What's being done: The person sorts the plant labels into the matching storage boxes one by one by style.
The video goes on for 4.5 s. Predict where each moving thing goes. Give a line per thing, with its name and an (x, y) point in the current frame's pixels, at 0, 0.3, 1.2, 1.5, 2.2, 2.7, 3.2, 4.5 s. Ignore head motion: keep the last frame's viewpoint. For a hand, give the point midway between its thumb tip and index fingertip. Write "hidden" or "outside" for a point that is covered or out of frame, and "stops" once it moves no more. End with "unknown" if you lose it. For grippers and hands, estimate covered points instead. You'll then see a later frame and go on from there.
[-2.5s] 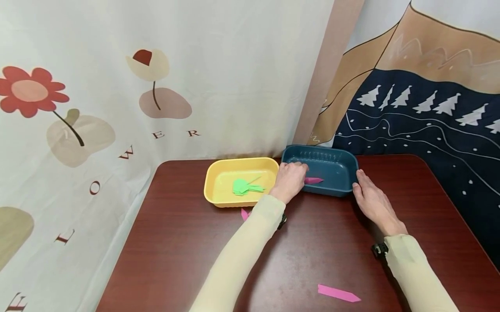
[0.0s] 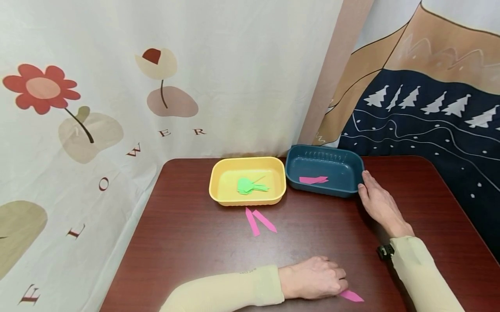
pink pointed plant label: (347, 295) (347, 290) (349, 287) (346, 286) (345, 287) (345, 290) (344, 290) (332, 222)
left hand: (332, 289) (332, 285) (333, 281) (330, 279) (330, 281) (331, 286) (329, 285) (321, 219)

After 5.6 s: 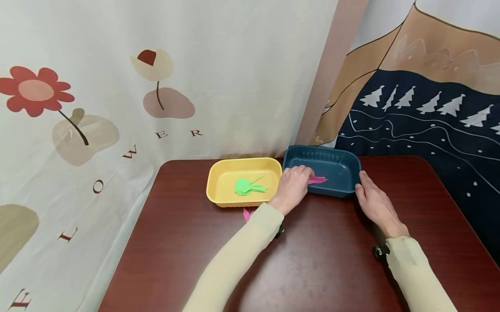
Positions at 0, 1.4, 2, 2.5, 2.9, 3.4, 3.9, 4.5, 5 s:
pink pointed plant label: (262, 224) (262, 224) (262, 224) (262, 224) (262, 224) (261, 223) (269, 231) (279, 239) (282, 241)
pink pointed plant label: (247, 216) (247, 216) (247, 216) (247, 216) (247, 216) (245, 216) (253, 230) hidden hidden
left hand: (306, 179) (303, 184) (287, 205) (261, 216) (254, 224) (256, 234) (267, 253) (276, 244) (274, 241)

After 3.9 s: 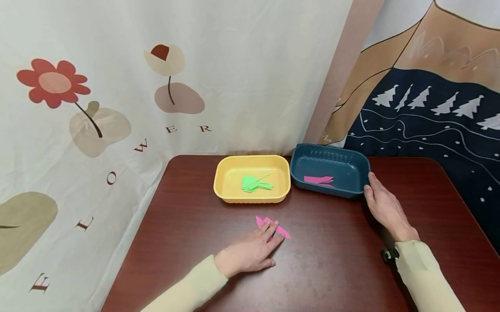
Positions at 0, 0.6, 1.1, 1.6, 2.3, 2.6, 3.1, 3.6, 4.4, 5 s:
pink pointed plant label: (277, 228) (288, 236) (290, 239) (291, 239) (290, 238) (290, 239) (291, 239) (291, 238) (309, 218) (323, 180)
pink pointed plant label: (262, 225) hidden hidden (277, 242) stops
left hand: (273, 250) (282, 242) (280, 239) (276, 238) (278, 237) (278, 238) (279, 240) (282, 240) (301, 219) (313, 185)

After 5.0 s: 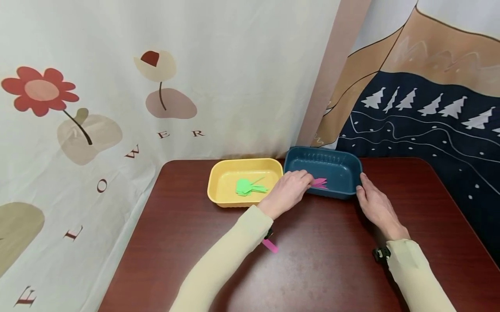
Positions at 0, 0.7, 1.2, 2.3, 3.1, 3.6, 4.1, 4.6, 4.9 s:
left hand: (306, 187) (310, 176) (313, 187) (271, 235) (259, 243) stops

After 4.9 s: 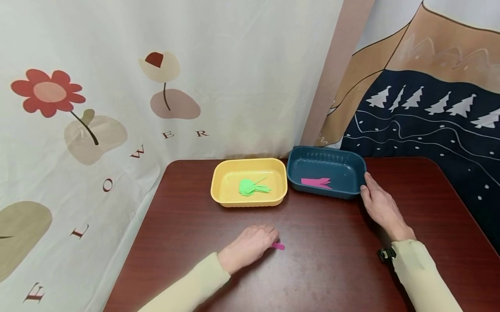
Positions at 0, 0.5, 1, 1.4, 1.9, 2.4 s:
pink pointed plant label: (275, 245) (280, 247) (305, 223) (323, 199) (325, 183) (324, 181)
left hand: (266, 242) (271, 247) (298, 224) (313, 202) (317, 182) (316, 179)

